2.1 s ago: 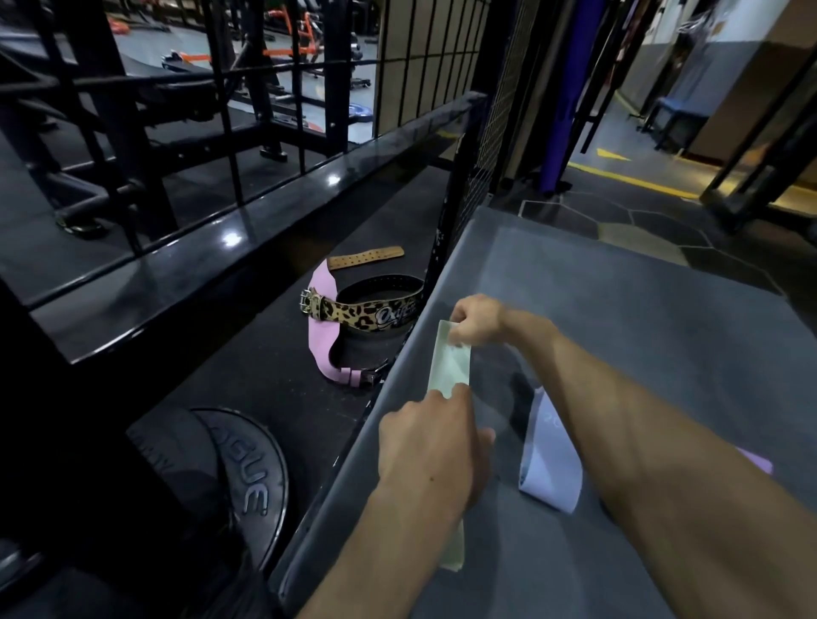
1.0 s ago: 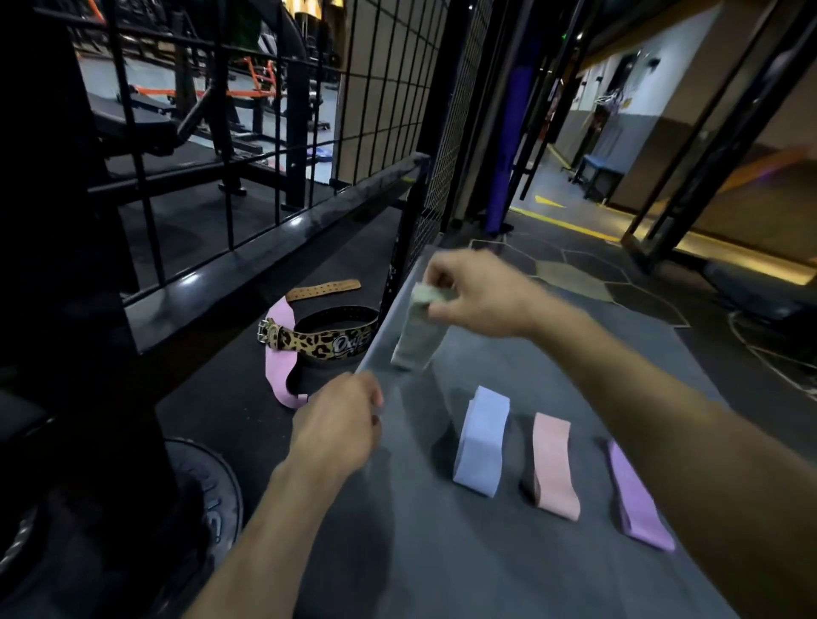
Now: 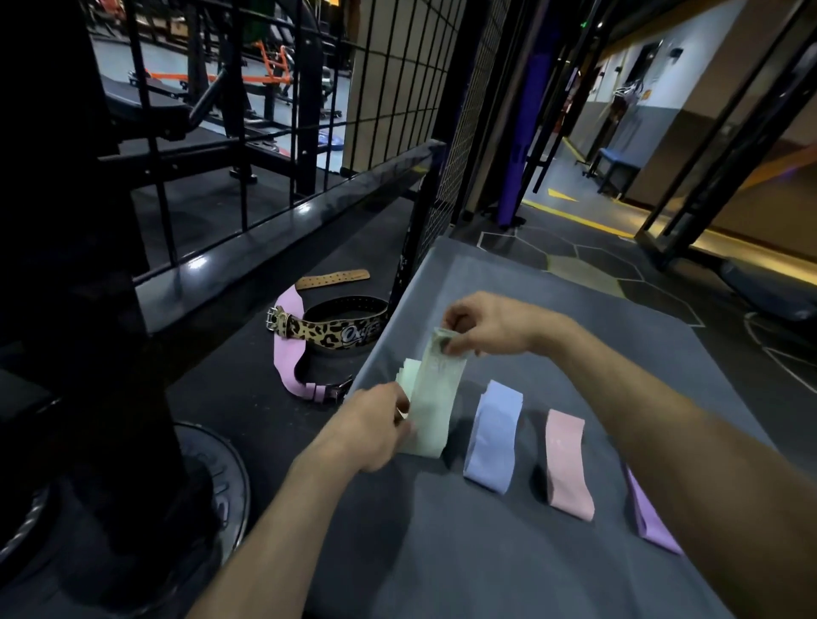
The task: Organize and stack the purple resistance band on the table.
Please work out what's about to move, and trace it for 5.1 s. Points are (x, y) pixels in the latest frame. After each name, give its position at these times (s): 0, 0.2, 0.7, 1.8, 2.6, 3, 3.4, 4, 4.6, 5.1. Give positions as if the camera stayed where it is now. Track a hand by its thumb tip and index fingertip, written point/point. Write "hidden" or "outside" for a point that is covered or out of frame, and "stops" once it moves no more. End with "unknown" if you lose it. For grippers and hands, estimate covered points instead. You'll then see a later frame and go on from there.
mint green resistance band stack: (430, 398) (427, 400) (424, 399) (421, 406) (418, 415) (413, 412) (415, 408) stops
left hand: (414, 424)/(409, 413) (413, 413)/(397, 400) (408, 410)/(395, 398) (432, 426)/(396, 393) (438, 449)/(392, 378) (402, 431)/(394, 389) (400, 424)/(406, 398) (387, 429)/(403, 415) (397, 421)/(405, 410) (404, 415)/(411, 400)
right hand: (448, 351)/(448, 341) (427, 355)/(428, 347) (422, 356)/(416, 365) (393, 367)/(409, 354) (389, 356)/(414, 362) (411, 346)/(428, 350) (421, 371)/(428, 362) (433, 362)/(435, 359) (418, 379)/(418, 376) (423, 385)/(419, 387)

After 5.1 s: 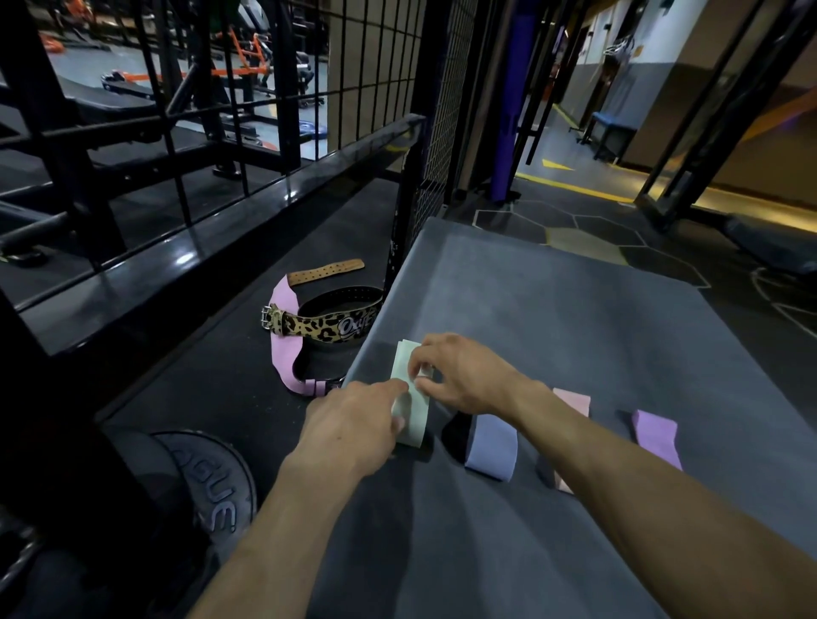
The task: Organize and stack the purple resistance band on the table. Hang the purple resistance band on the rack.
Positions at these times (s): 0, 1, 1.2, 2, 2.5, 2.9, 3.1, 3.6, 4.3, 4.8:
purple resistance band stack: (657, 439) (657, 439) (657, 439) (657, 439) (657, 439) (657, 439) (657, 439) (657, 439) (657, 439) (654, 458)
left hand: (398, 409)/(405, 392) (394, 404)/(406, 383) (387, 407)/(405, 391) (422, 382)/(425, 361) (569, 425)/(574, 430) (634, 540)/(627, 561) (609, 529)/(582, 564) (551, 444)/(539, 461) (594, 469)/(579, 482) (607, 479)/(586, 484)
right hand: (417, 375)/(414, 377) (421, 371)/(417, 367) (428, 367)/(424, 361) (477, 378)/(474, 379) (731, 509)/(727, 520) (753, 532)/(751, 599) (691, 504)/(701, 589) (668, 511)/(697, 522) (676, 514)/(701, 535) (687, 489)/(702, 505)

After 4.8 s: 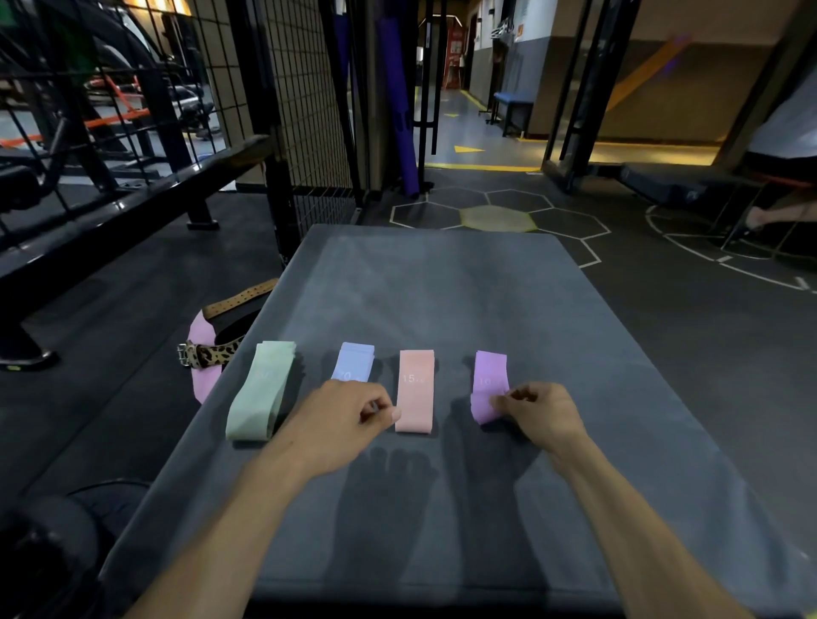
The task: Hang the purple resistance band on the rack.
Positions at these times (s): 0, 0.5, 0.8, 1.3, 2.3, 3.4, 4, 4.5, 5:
purple resistance band stack: (489, 387) (474, 384) (477, 398) (396, 435) outside hidden hidden hidden hidden
left hand: (395, 407)/(384, 416) (401, 399)/(394, 409) (383, 356)/(388, 368) (295, 391)/(365, 384) unknown
right hand: (492, 402)/(503, 411) (483, 376)/(494, 382) (495, 356)/(503, 349) (403, 413)/(392, 368) unknown

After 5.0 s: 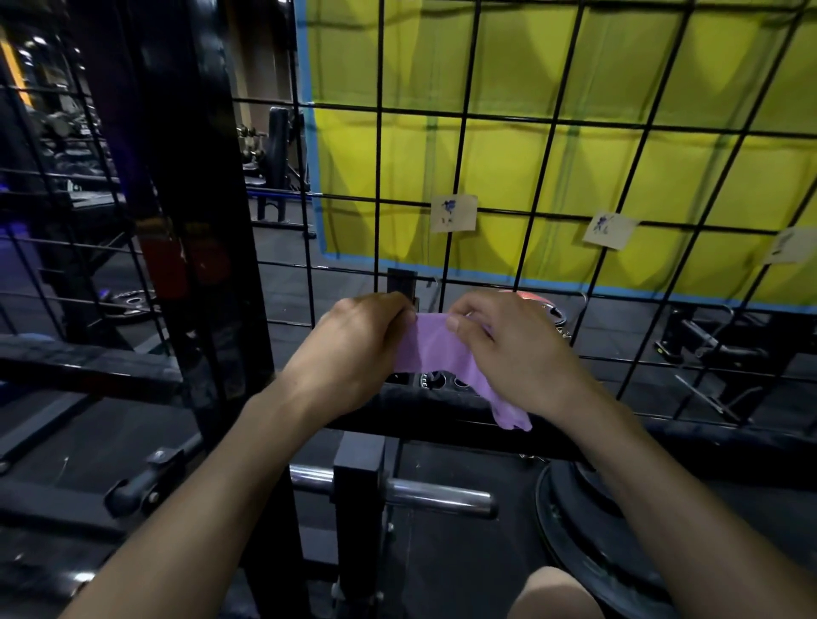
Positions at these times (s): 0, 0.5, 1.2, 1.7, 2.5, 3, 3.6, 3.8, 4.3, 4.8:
purple resistance band stack: (438, 346) (443, 355) (433, 360) (428, 359) (434, 352) (427, 357) (430, 376) (433, 393) (419, 438) (426, 455)
left hand: (402, 312)/(404, 330) (431, 328)/(400, 364) (423, 314)/(400, 361) (428, 326)/(387, 354) (415, 308)/(410, 331) (413, 311)/(399, 336) (403, 360)/(394, 385) (421, 383)/(419, 402) (404, 464)/(419, 481) (415, 483)/(416, 490)
right hand: (451, 316)/(446, 331) (443, 323)/(433, 349) (444, 350)/(435, 367) (447, 334)/(436, 367) (443, 327)/(441, 335) (437, 334)/(436, 348) (437, 358)/(441, 346) (439, 371)/(441, 373) (443, 471)/(428, 459) (421, 498)/(417, 472)

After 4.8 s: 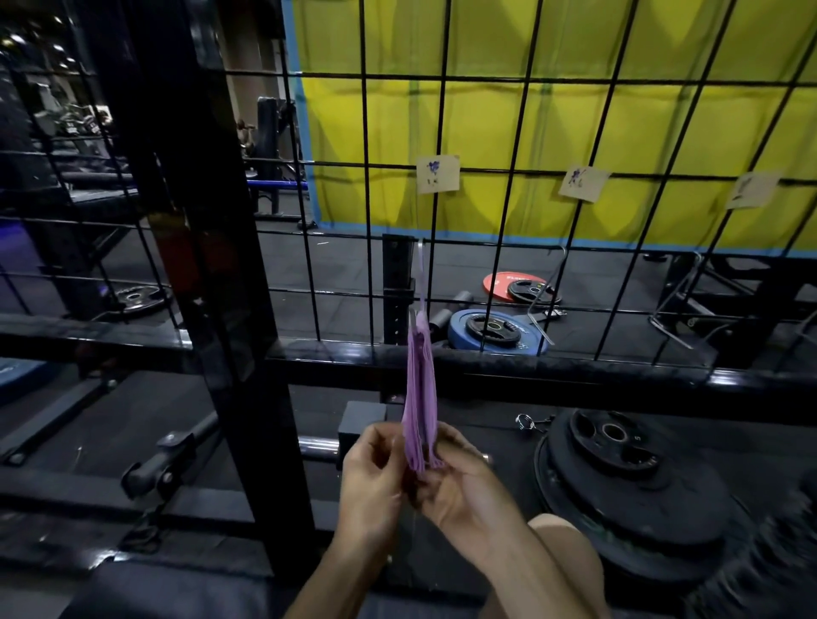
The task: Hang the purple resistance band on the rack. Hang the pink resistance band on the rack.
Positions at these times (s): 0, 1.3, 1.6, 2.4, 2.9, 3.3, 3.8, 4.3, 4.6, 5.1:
purple resistance band stack: (420, 393) hidden hidden hidden hidden hidden (429, 366) stops
pink resistance band stack: hidden outside outside outside outside outside (791, 563) (636, 500) (612, 477) (575, 311)
left hand: (414, 432)/(415, 439) outside outside outside outside outside outside (630, 444)/(581, 470) (604, 420)/(575, 454) (547, 268)/(547, 282)
right hand: (419, 444)/(415, 424) outside outside outside outside outside outside (644, 457)/(659, 485) (626, 440)/(631, 461) (576, 280)/(584, 294)

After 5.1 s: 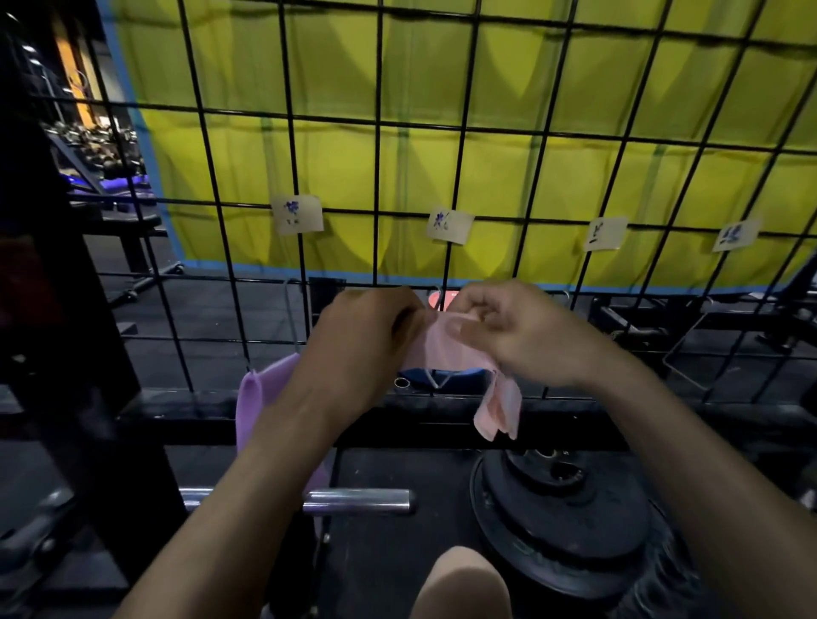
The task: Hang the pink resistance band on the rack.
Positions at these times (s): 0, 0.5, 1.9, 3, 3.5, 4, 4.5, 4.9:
pink resistance band stack: (457, 351) (450, 367) (452, 412) (439, 443) (432, 446) (438, 444) (431, 463) (408, 447)
left hand: (421, 310)/(423, 324) (414, 320)/(408, 347) (427, 381)/(443, 425) (409, 469)/(429, 500) (408, 477)/(426, 499) (420, 468)/(436, 487) (393, 432)/(412, 437) (406, 380)/(428, 366)
right hand: (450, 322)/(459, 335) (441, 337)/(440, 347) (450, 358)/(455, 395) (460, 497)/(446, 478) (428, 499)/(395, 492) (429, 503)/(409, 480) (473, 424)/(474, 390) (432, 410)/(425, 374)

